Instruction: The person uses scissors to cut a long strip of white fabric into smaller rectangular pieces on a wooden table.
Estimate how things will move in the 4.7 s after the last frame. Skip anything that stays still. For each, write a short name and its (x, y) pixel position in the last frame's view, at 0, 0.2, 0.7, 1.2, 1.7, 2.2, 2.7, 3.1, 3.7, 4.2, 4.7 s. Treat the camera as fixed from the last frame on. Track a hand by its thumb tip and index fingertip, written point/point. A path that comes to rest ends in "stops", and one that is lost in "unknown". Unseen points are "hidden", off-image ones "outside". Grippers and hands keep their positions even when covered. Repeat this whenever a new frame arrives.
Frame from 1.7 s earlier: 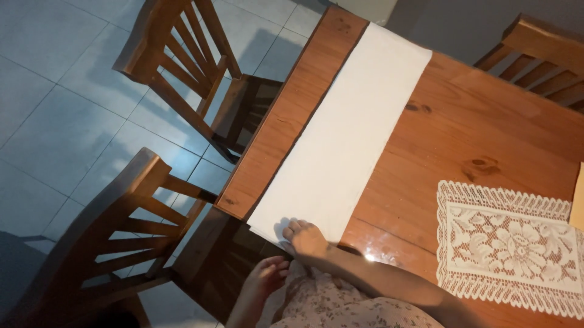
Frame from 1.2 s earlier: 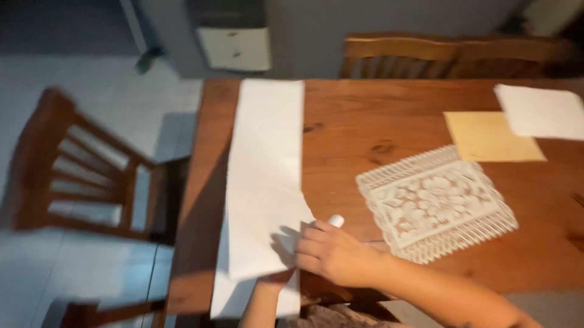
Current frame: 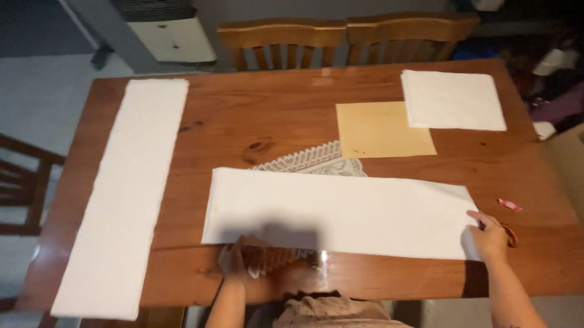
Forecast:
long white fabric strip: (342, 215) (347, 215) (351, 214) (350, 215) (353, 219) (354, 217) (358, 215) (350, 215) (340, 211) (328, 213) (329, 213)
scissors with black and orange handles: (506, 234) (506, 234) (491, 225) (490, 223) (491, 211) (490, 206) (498, 193) (473, 192) (265, 283) (208, 286) (206, 272)
left hand: (242, 236)/(241, 239) (216, 232)/(207, 232) (218, 216)/(211, 215) (211, 210)/(211, 214) (217, 207)/(212, 208) (214, 203)/(213, 206) (220, 206)/(220, 208) (223, 209)/(221, 214) (221, 231)/(226, 238) (219, 247)/(219, 251) (220, 250)/(217, 252)
right hand: (471, 225)/(469, 211) (477, 223)/(469, 207) (499, 230)/(504, 220) (494, 234)/(502, 232) (481, 222)/(490, 234) (474, 212)/(479, 221) (497, 208)/(503, 206) (460, 202)/(472, 202) (260, 298)/(260, 312) (198, 299)/(206, 319) (195, 284)/(204, 300)

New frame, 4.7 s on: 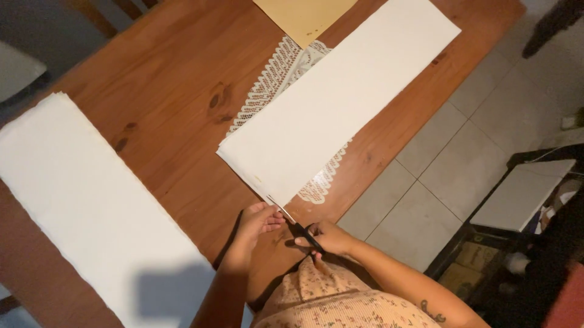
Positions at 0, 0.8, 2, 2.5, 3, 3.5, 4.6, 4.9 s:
scissors with black and orange handles: (295, 226) (298, 226) (293, 221) (288, 215) (285, 209) (277, 202) (262, 190) (256, 185)
left hand: (278, 208)/(275, 213) (277, 209)/(276, 213) (278, 212)/(276, 216) (278, 213)/(276, 216) (275, 215)/(275, 216) stops
right hand: (294, 243)/(310, 247) (293, 244)/(310, 249) (289, 241)/(306, 244) (282, 236)/(299, 239) (279, 225)/(290, 234) (269, 221)/(281, 199) (260, 205)/(277, 214) (263, 200)/(273, 209)

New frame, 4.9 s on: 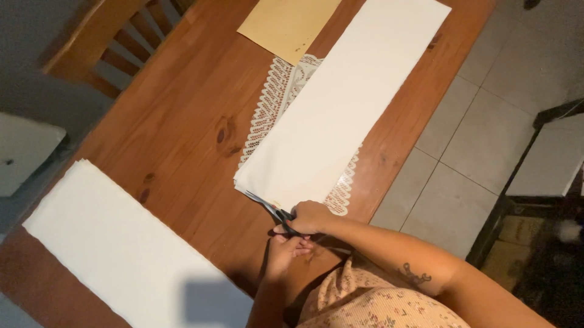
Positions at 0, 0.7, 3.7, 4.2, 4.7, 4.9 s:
long white fabric strip: (341, 108) (342, 105) (354, 100) (340, 106) (341, 115) (354, 85)
scissors with black and orange handles: (276, 213) (268, 208) (242, 266) stops
left hand: (302, 239)/(307, 238) (302, 233)/(304, 236) (288, 265)/(285, 262) unknown
right hand: (287, 224)/(298, 231) (267, 221)/(288, 223) (278, 253)/(276, 245) (415, 42)/(413, 46) outside outside

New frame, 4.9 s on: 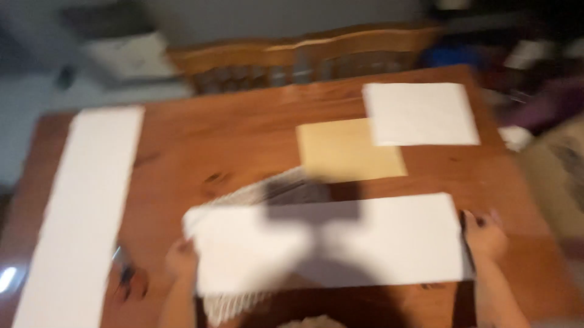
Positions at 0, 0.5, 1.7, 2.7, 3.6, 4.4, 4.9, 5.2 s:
yellow rectangular paper template: (350, 150) (350, 150) (350, 150) (350, 150) (350, 150) (350, 150) (327, 173) (281, 230)
left hand: (192, 239)/(190, 240) (191, 236)/(187, 238) (190, 217)/(190, 217) (191, 221)/(187, 218) (261, 244)/(251, 221) (242, 242)/(225, 223) (241, 242)/(223, 224) (221, 242)/(221, 230)
right hand: (468, 213)/(475, 216) (454, 219)/(459, 223) (458, 214)/(462, 216) (462, 217)/(464, 219) (380, 227)/(386, 207) (381, 166)/(401, 167) (361, 207)/(360, 207) (321, 256)/(321, 251)

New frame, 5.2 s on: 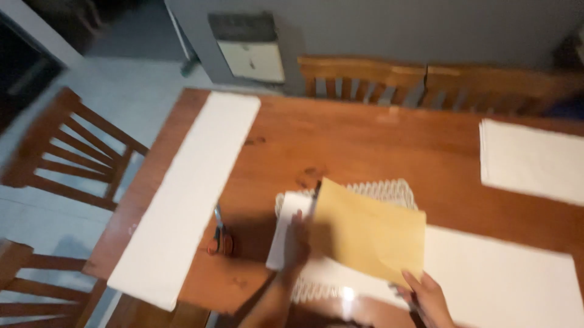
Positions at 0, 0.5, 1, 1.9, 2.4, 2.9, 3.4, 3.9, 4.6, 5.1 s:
scissors with black and orange handles: (221, 230) (221, 230) (221, 230) (221, 230) (221, 230) (221, 230) (218, 219) (246, 238) (337, 283) (362, 307)
yellow rectangular paper template: (368, 232) (327, 244) (325, 243) stops
left hand: (306, 226)/(307, 216) (274, 247)/(272, 252) (276, 248)/(278, 229) (275, 249)/(279, 230) (274, 250)/(278, 230) (273, 250)/(278, 230) (237, 233)/(217, 222) (251, 223)/(251, 233) (342, 261)/(350, 263) (367, 281)/(377, 289)
right hand: (404, 270)/(402, 266) (358, 279)/(364, 284) (363, 275)/(369, 279) (359, 273)/(366, 277) (368, 278)/(372, 287) (368, 282)/(371, 289) (369, 283)/(375, 291) (305, 280)/(305, 278) (349, 311)/(340, 306) (347, 325)/(349, 324)

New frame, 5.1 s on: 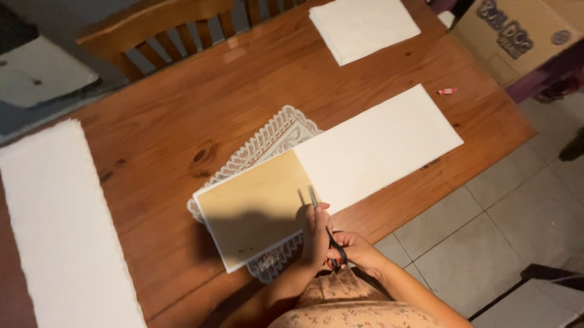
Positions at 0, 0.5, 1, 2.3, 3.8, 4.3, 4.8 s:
scissors with black and orange handles: (327, 231) (362, 239) (359, 243) (341, 235) (338, 229) (337, 227) (335, 223)
left hand: (316, 209)/(327, 208) (320, 208)/(304, 185) (317, 210)/(305, 185) (314, 205)/(308, 181) (316, 207)/(307, 182) stops
right hand: (326, 254)/(327, 251) (356, 250)/(360, 258) (356, 257)/(364, 267) (335, 250)/(348, 258) (332, 248)/(344, 255) (337, 244)/(342, 249) (336, 240)/(341, 245)

